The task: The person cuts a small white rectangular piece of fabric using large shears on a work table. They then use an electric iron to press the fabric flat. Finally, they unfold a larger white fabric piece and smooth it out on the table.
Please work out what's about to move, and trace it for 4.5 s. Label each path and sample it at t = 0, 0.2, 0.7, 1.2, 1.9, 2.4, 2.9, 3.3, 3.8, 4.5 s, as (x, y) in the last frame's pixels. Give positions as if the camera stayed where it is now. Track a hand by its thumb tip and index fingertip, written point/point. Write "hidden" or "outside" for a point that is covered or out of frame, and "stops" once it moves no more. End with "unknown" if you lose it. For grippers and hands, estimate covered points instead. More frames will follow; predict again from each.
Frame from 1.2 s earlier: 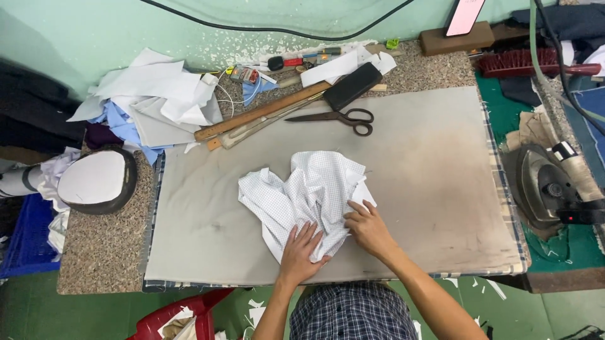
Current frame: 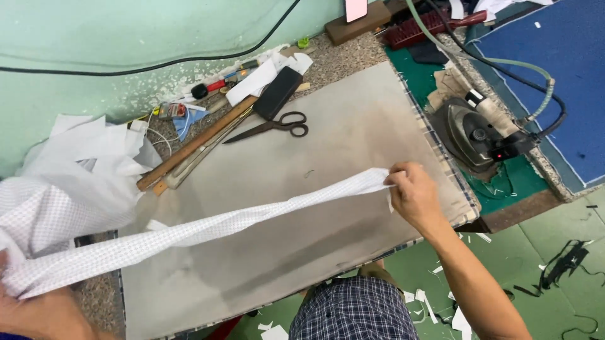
long white checked fabric: (161, 240) (168, 250) (229, 235) (233, 248) (252, 212) (248, 232) (220, 245) (233, 236) (232, 246) (234, 254)
right hand: (400, 180)/(394, 181) (428, 169)/(424, 170) (387, 193)/(384, 185) (382, 191)/(380, 192) (446, 221)/(436, 204) (415, 204)/(432, 182) (374, 224)/(378, 200) (383, 217)/(388, 198) (357, 198)/(356, 185) (303, 128)/(287, 120)

